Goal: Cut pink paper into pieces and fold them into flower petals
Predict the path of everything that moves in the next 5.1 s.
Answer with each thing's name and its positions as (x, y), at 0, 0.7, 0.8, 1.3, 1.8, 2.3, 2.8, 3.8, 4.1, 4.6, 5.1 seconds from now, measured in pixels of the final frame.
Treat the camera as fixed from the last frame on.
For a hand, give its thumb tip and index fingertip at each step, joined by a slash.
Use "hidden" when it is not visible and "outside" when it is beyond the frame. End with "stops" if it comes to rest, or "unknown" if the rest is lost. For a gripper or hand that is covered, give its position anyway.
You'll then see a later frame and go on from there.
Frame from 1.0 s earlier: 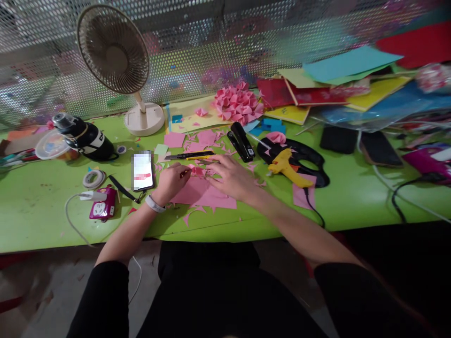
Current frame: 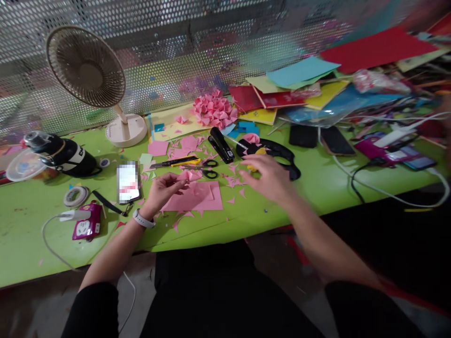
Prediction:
yellow hot glue gun: (259, 156) (260, 162) (258, 160) (254, 162) (201, 191) (202, 191) (203, 190) (204, 190) (204, 192) (260, 165) (262, 160)
right hand: (241, 172)/(237, 166) (258, 173)/(266, 162) (257, 172)/(266, 160) (253, 175)/(253, 171) (204, 205)/(212, 199) (204, 204)/(213, 198) (204, 204)/(213, 198) (203, 204)/(213, 199) (204, 206)/(211, 199) (256, 177)/(265, 169) (261, 162)/(261, 161)

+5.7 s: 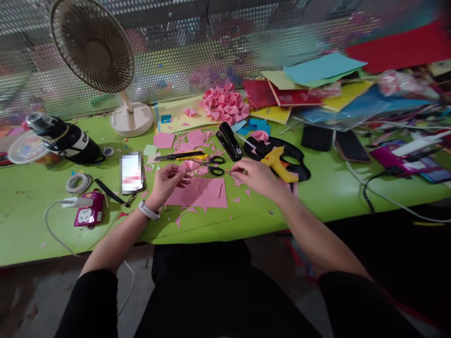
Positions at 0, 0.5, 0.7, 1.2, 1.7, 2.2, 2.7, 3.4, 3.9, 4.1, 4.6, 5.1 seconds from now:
folded pink paper flower: (187, 167) (190, 169) (189, 170) (190, 170) (190, 170) (194, 173) (194, 171) (194, 174) stops
left hand: (188, 170)/(186, 172) (194, 179)/(185, 172) (194, 179)/(185, 174) (195, 179)/(185, 174) (193, 179)/(184, 174) (195, 182)/(186, 175) (193, 178)/(191, 177) (195, 183)/(195, 179) (196, 182)/(194, 180) (195, 181)/(194, 178) (196, 182)/(194, 179) (196, 185)/(196, 181)
right hand: (232, 172)/(231, 175) (198, 177)/(197, 178) (196, 176)/(197, 178) (198, 176)/(198, 177) (200, 176)/(201, 174) (197, 183)/(197, 179) (199, 179)/(202, 178) (198, 176)/(200, 177) (199, 177)/(200, 174) (201, 179)/(201, 174) (203, 180)/(207, 170) (202, 178)/(206, 169)

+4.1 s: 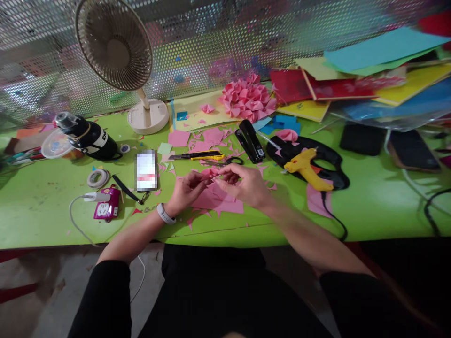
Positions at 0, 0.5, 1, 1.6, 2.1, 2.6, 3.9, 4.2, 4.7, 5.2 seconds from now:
small pink paper square: (179, 138) (179, 138) (179, 138) (179, 138) (179, 138) (179, 138) (179, 138) (178, 143) (176, 138) (192, 170)
left hand: (210, 183)/(208, 180) (210, 185)/(208, 181) (211, 187)/(210, 183) (205, 183)/(207, 177) (201, 180)/(208, 171) (198, 179)/(203, 167) (202, 184)/(210, 178) (201, 183)/(209, 177) (196, 176)/(201, 169) (188, 164)/(189, 166)
right hand: (216, 181)/(216, 176) (218, 183)/(223, 172) (218, 180)/(223, 172) (227, 169)/(231, 169) (222, 170)/(221, 171) unknown

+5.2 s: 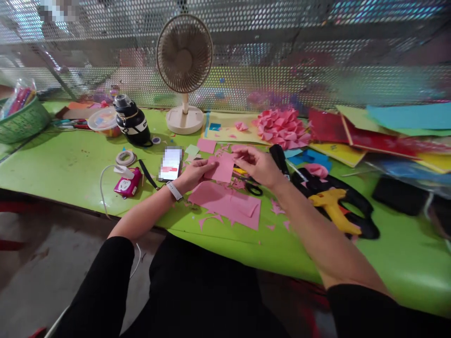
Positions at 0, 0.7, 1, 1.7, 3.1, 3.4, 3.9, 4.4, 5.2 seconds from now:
left hand: (219, 162)/(217, 166) (224, 168)/(227, 169) (229, 173)/(228, 175) (229, 174)/(228, 175) (230, 177)/(225, 163) (229, 175)/(224, 163) (230, 178)/(224, 162) (228, 179)/(225, 162) (224, 163)/(221, 171)
right hand: (232, 163)/(230, 157) (232, 171)/(234, 174) (232, 171)/(234, 174) (232, 172)/(234, 175) (229, 179)/(232, 181) (234, 181)/(238, 183) (232, 180)/(235, 186) (231, 181)/(238, 185) (230, 178)/(229, 183)

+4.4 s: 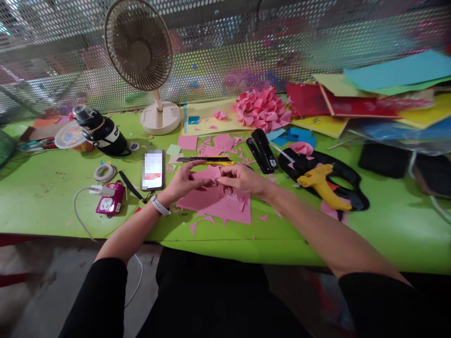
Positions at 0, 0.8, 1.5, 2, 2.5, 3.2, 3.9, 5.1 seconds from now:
left hand: (211, 182)/(206, 162) (203, 166)/(203, 174) (211, 178)/(215, 182) (214, 183)/(220, 184) (215, 184)/(220, 185) (214, 183)/(220, 186) (216, 185)/(218, 189) (215, 186)/(213, 191)
right hand: (214, 182)/(223, 186) (212, 181)/(213, 185) (215, 179)/(212, 178) (212, 178)/(215, 176) (213, 178)/(214, 176) (212, 179)/(217, 173) (214, 175)/(215, 177) (212, 177)/(219, 185)

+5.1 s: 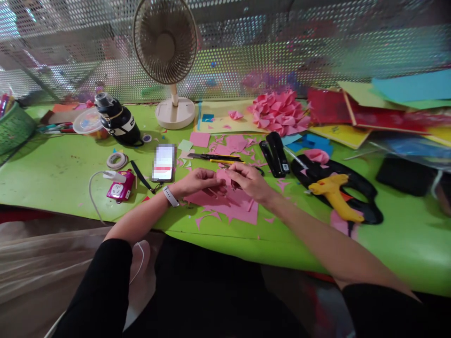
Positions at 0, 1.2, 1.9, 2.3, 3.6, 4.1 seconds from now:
black-handled scissors: (256, 170) (245, 169) (228, 171) stops
small pink paper square: (223, 177) (207, 156) (207, 158) stops
left hand: (226, 181)/(222, 186) (209, 157)/(207, 160) (208, 159)/(206, 162) stops
right hand: (224, 172)/(229, 181) (253, 179)/(254, 172) (227, 178)/(230, 175) (225, 179)/(225, 177) (223, 177)/(229, 179) (224, 179)/(229, 179)

